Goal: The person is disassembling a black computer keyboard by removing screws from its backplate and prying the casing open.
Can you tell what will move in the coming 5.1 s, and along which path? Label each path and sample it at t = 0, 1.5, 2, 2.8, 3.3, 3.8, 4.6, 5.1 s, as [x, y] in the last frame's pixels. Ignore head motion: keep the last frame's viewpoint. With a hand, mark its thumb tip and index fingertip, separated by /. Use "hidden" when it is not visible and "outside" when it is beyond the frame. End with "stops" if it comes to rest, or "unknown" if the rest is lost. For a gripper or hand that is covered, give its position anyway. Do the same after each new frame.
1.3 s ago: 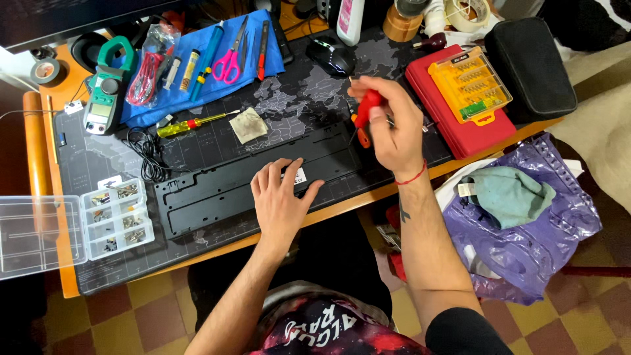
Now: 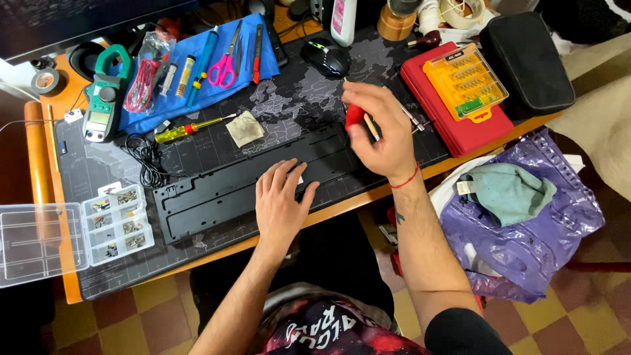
red-handled screwdriver: [353, 117] [293, 140] [204, 172] [163, 190] [156, 187] [208, 175] [384, 131] [400, 129]
small screw: hidden [246, 193] [142, 232] [83, 260] hidden hidden hidden hidden
left hand: [316, 183]/[303, 167] [245, 199]/[241, 192] [140, 236]/[140, 232] [83, 264]/[80, 258] [60, 272]/[51, 263] [142, 245]/[141, 238] [319, 179]/[316, 152] [308, 187]/[323, 159]
right hand: [347, 120]/[343, 93] [312, 120]/[320, 93] [221, 154]/[212, 137] [166, 178]/[168, 158] [161, 177]/[167, 154] [216, 167]/[218, 142] [396, 126]/[421, 94] [413, 125]/[438, 96]

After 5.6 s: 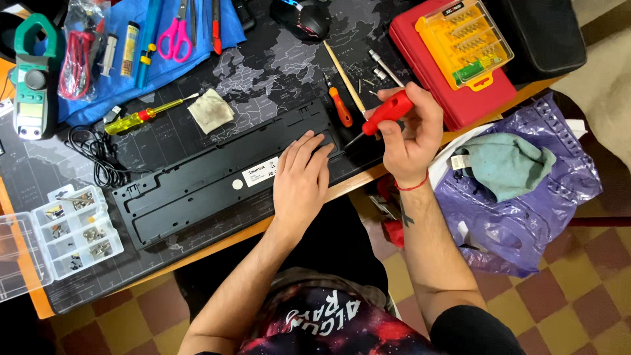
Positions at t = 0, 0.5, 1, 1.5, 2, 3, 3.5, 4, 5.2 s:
red-handled screwdriver: [376, 122] [369, 125] [358, 134] [362, 137] [361, 136] [369, 130] [370, 127] [368, 134] [378, 128]
left hand: [322, 159]/[330, 146] [326, 158]/[331, 147] [330, 159]/[333, 149] [332, 161]/[334, 151] stops
right hand: [383, 121]/[410, 83] [370, 127]/[398, 92] [357, 133]/[350, 118] [384, 123]/[352, 108] [370, 133]/[351, 106] [351, 131]/[368, 92] [359, 127]/[374, 93] [376, 127]/[366, 98] [383, 117]/[392, 82]

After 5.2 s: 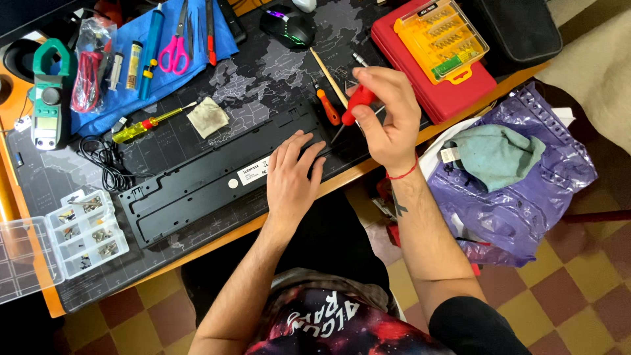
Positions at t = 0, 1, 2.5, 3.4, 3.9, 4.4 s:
red-handled screwdriver: [352, 112] [347, 103] [163, 129] [169, 116] stops
small screw: hidden [297, 148] [133, 196] [135, 201] [134, 202] [95, 216]
left hand: [322, 157]/[322, 144] [299, 152]/[300, 146] [134, 198]/[127, 195] [137, 201]/[127, 200] [136, 202]/[126, 202] [99, 219]/[91, 218]
right hand: [356, 102]/[361, 70] [374, 83]/[389, 52] [164, 132]/[159, 120] [172, 120]/[166, 108] [168, 117]/[157, 102] [113, 205]/[107, 206]

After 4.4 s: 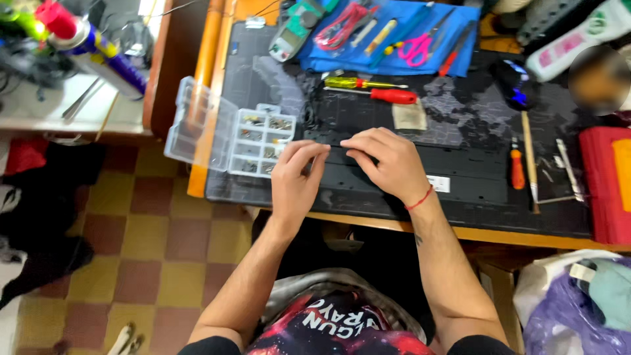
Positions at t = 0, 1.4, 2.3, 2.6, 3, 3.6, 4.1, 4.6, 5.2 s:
left hand: [325, 151]/[329, 148] [332, 191]/[335, 185] [375, 193]/[375, 187] [374, 185]/[371, 181] [378, 203]/[387, 140] [377, 197]/[389, 145] [376, 199]/[389, 145] [388, 219]/[385, 204] [339, 183]/[331, 167]
right hand: [347, 148]/[343, 146] [404, 177]/[407, 153] [396, 206]/[410, 143] [415, 193]/[436, 148] [439, 210]/[460, 159] [416, 209]/[425, 144] [416, 207]/[426, 141] [421, 205]/[430, 137] [421, 202]/[426, 137]

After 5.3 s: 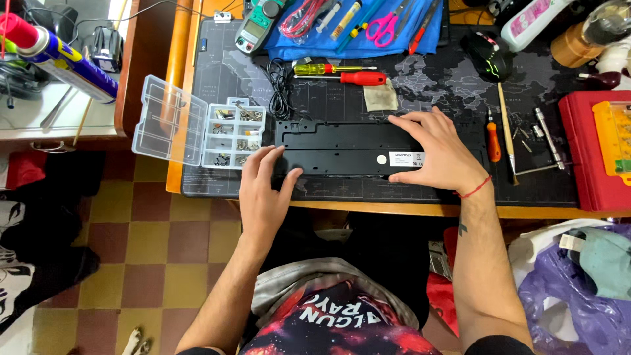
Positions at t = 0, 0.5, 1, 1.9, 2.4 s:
red-handled screwdriver: [346, 77] [346, 77] [346, 77] [347, 82] [308, 73]
left hand: [299, 169]/[281, 149] [298, 169]/[283, 150] [298, 169]/[290, 159] [309, 156]/[306, 147] [292, 150]/[293, 144]
right hand: [391, 182]/[388, 118] [390, 183]/[387, 120] [384, 187]/[382, 120] [359, 96]/[359, 77] [320, 80]/[318, 61]

